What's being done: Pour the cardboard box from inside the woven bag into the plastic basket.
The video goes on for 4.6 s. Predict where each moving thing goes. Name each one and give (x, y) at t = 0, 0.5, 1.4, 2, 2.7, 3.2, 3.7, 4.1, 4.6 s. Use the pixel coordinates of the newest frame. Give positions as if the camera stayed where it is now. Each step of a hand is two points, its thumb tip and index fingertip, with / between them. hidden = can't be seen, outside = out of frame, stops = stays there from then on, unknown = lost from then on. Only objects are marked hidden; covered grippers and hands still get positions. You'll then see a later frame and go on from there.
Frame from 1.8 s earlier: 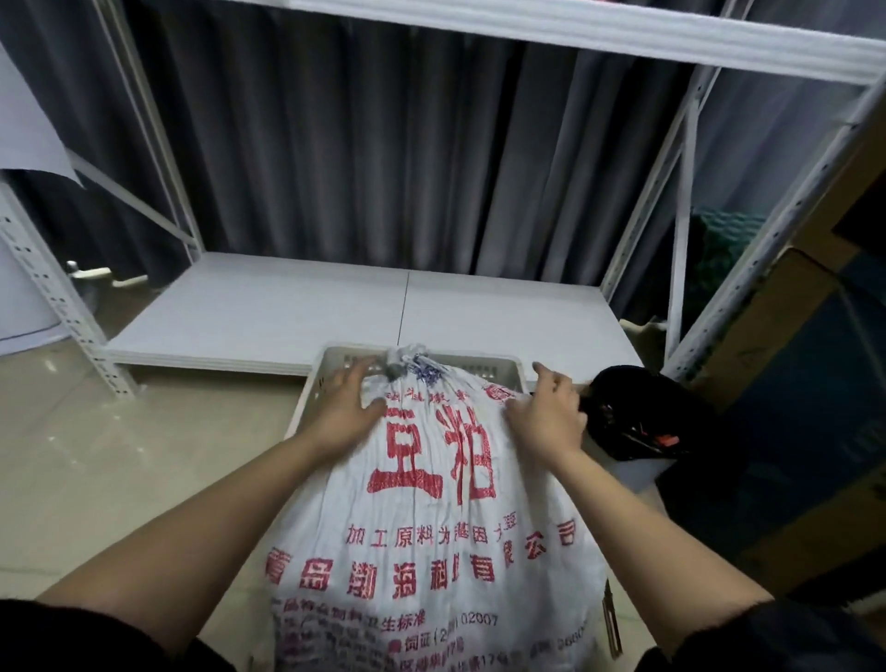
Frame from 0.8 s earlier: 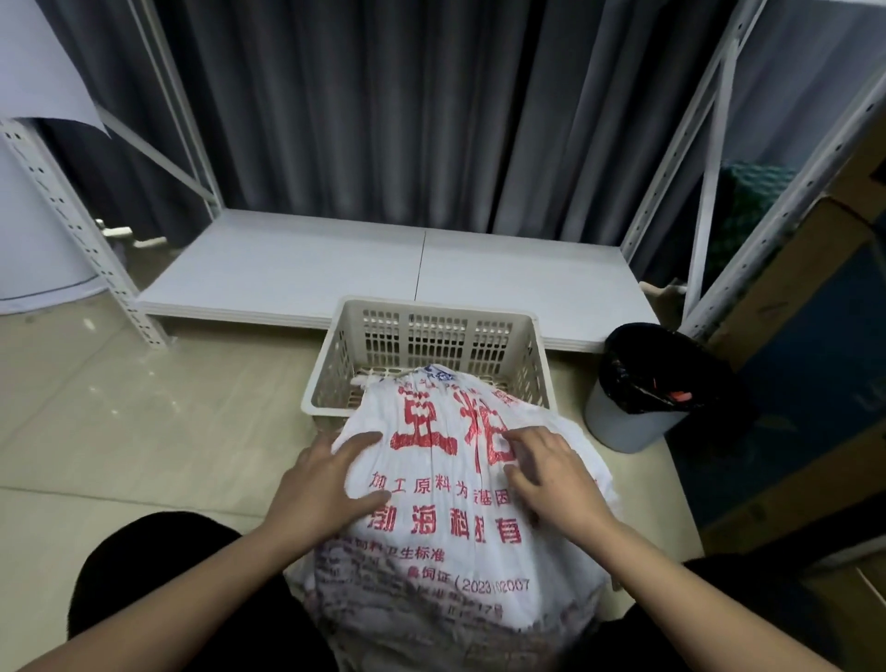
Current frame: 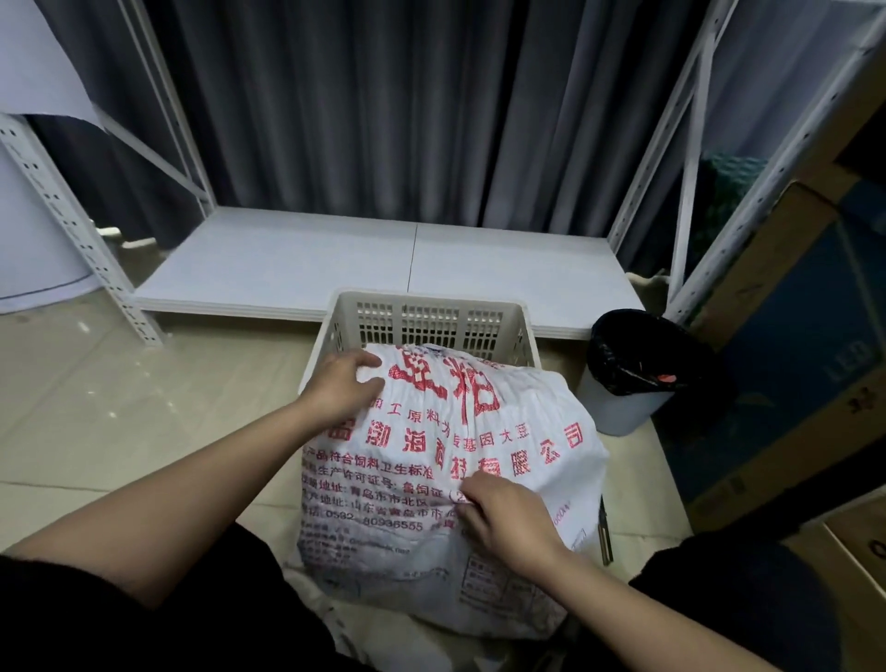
white woven bag with red print: (450, 485) (440, 437) (448, 400) (457, 361) (473, 282) (483, 217) (452, 245) (459, 273) (468, 284)
left hand: (381, 378)/(380, 363) (412, 416)/(388, 341) (418, 254)/(415, 257) (418, 275)/(408, 257) (372, 146)/(357, 154) outside (319, 37)/(315, 63) (338, 232)/(379, 208) (374, 234)/(384, 232)
right hand: (459, 497)/(462, 494) (475, 276)/(480, 297) (426, 389)/(434, 379) (458, 381)/(453, 377) (476, 149)/(488, 127) (577, 78)/(592, 70) (571, 161)/(566, 138) (587, 180)/(570, 148) (511, 252)/(514, 197)

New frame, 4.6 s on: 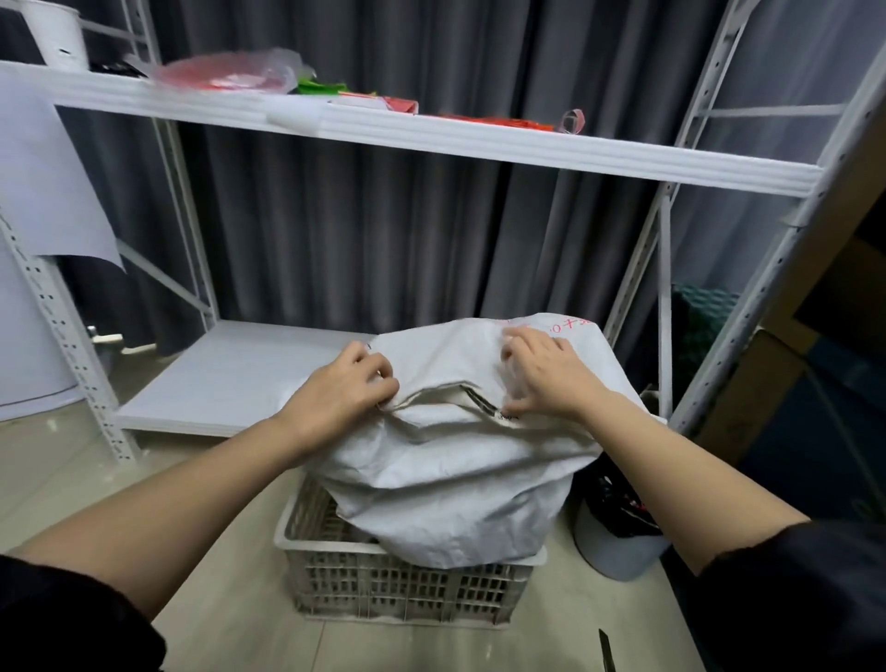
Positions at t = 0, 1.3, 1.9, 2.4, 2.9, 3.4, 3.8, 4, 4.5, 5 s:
white woven bag with red print: (457, 443) (457, 402) (436, 377) (468, 432) (473, 445) (466, 447) (464, 453) (458, 451) (449, 435) (422, 398)
left hand: (365, 394)/(375, 394) (377, 258)/(384, 247) (353, 225)/(361, 216) (431, 343)/(419, 361) (423, 418)/(403, 345) (388, 327)/(389, 329) (417, 350)/(406, 357) (403, 387)/(393, 335) (377, 334)/(385, 327) (365, 255)/(378, 244)
right hand: (500, 408)/(501, 353) (514, 336)/(534, 232) (557, 266)/(546, 255) (541, 302)/(541, 293) (527, 366)/(517, 331) (496, 416)/(512, 331) (525, 375)/(527, 367) (524, 353)/(529, 352) (494, 301)/(487, 287) (533, 302)/(543, 295)

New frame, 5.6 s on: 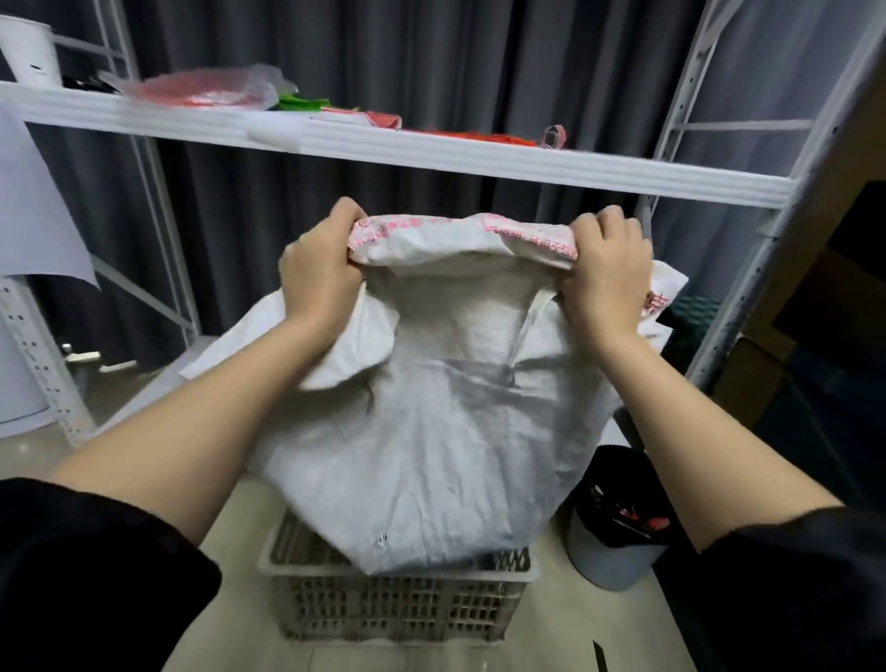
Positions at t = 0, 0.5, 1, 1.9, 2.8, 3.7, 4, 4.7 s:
white woven bag with red print: (443, 388) (455, 433) (460, 473) (425, 457) (427, 364) (409, 473) (424, 484) (418, 490)
left hand: (343, 259)/(358, 234) (397, 372)/(415, 320) (418, 449)/(408, 357) (390, 367)/(394, 347) (344, 240)/(354, 216) (356, 345)/(376, 348) (391, 412)/(390, 382) (325, 442)/(332, 413)
right hand: (586, 275)/(582, 248) (578, 313)/(575, 291) (546, 389)/(540, 357) (506, 382)/(508, 369) (549, 249)/(556, 226) (464, 439)/(488, 357) (476, 420)/(487, 400) (508, 487)/(508, 403)

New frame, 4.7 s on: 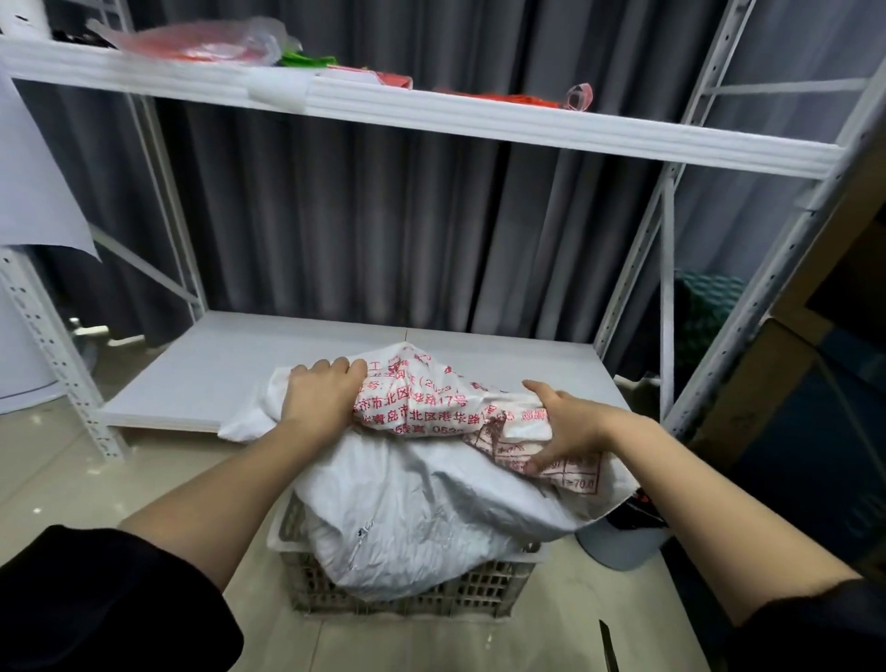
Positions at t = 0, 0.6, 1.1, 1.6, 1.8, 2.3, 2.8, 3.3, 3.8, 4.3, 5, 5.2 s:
white woven bag with red print: (429, 471) (453, 377) (447, 351) (458, 421) (477, 436) (475, 431) (433, 467) (441, 461) (453, 363) (455, 358) (424, 431) (435, 440)
left hand: (333, 420)/(340, 391) (346, 266)/(343, 245) (318, 234)/(312, 204) (379, 386)/(378, 341) (418, 450)/(393, 337) (386, 380)/(396, 359) (397, 375)/(419, 359) (355, 390)/(355, 364) (341, 252)/(346, 248) (340, 261)/(333, 221) (386, 388)/(368, 351) (400, 432)/(385, 322)
right hand: (523, 470)/(523, 383) (592, 294)/(598, 272) (648, 241)/(641, 228) (599, 300)/(595, 279) (588, 310)/(582, 296) (550, 370)/(551, 328) (511, 409)/(519, 396) (537, 382)/(533, 370) (585, 228)/(579, 215) (584, 246)/(581, 224) (535, 357)/(530, 342) (527, 365)/(516, 348)

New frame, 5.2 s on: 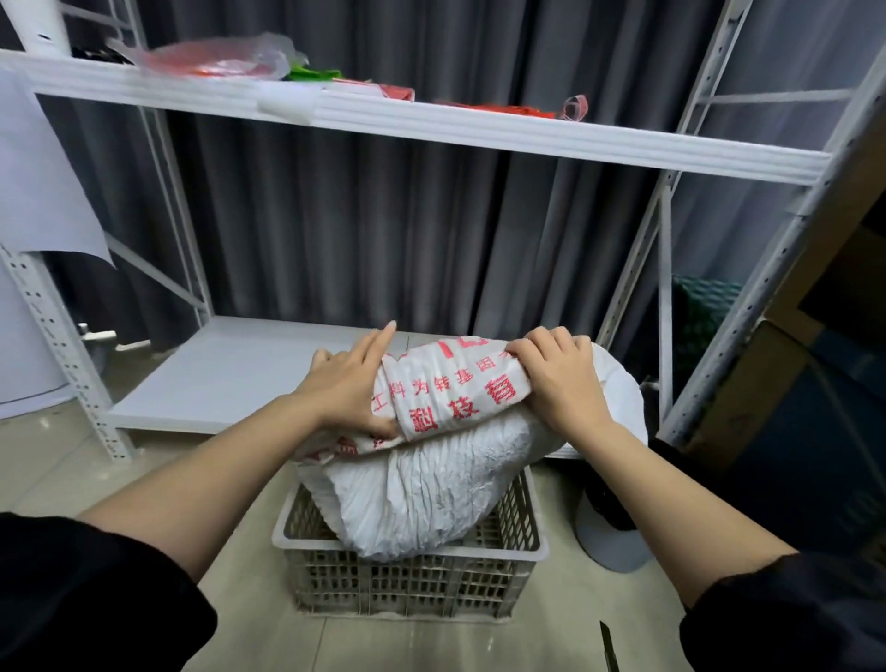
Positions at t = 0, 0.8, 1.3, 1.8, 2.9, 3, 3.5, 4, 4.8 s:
white woven bag with red print: (436, 436) (422, 438) (449, 373) (435, 396) (456, 446) (447, 448) (455, 432) (477, 355) (430, 248)
left hand: (403, 428)/(388, 324) (372, 423)/(363, 357) (375, 283)/(362, 252) (377, 327)/(355, 290) (395, 468)/(401, 404) (403, 470)/(410, 394) (399, 385)/(383, 359) (400, 257)/(379, 233) (281, 210)/(231, 121)
right hand: (525, 364)/(514, 348) (499, 386)/(513, 359) (545, 262)/(572, 233) (555, 314)/(564, 268) (519, 456)/(518, 364) (520, 467)/(516, 372) (519, 394)/(528, 376) (568, 289)/(582, 277) (556, 213)/(567, 202)

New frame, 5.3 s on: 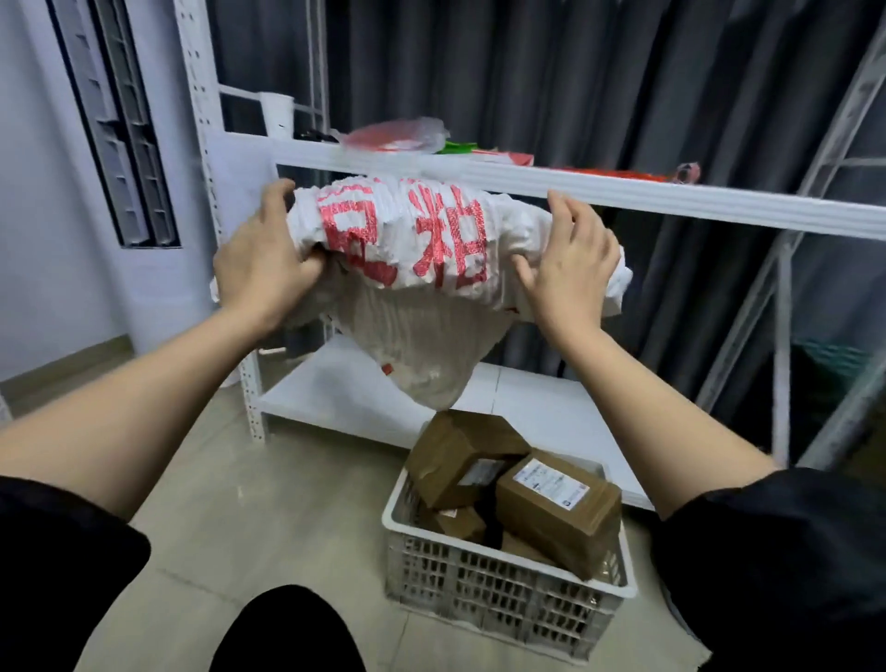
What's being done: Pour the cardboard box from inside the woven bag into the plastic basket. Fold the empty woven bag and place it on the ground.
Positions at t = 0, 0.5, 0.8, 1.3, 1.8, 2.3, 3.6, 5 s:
white woven bag with red print: (422, 270) (319, 312) (309, 362) (297, 363) (270, 447) (267, 444) (271, 442) (325, 393)
left hand: (318, 248)/(288, 186) (253, 253)/(250, 266) (248, 257)/(274, 289) (264, 290)/(244, 287) (239, 278)/(233, 291) (210, 261)/(217, 269) (311, 300)/(326, 311) (62, 247)/(92, 266)
right hand: (520, 256)/(556, 198) (349, 303)/(357, 324) (321, 276)/(323, 298) (404, 265)/(431, 264) (280, 399)/(319, 318) (317, 380)/(349, 298) (335, 284)/(316, 320) (480, 255)/(482, 258)

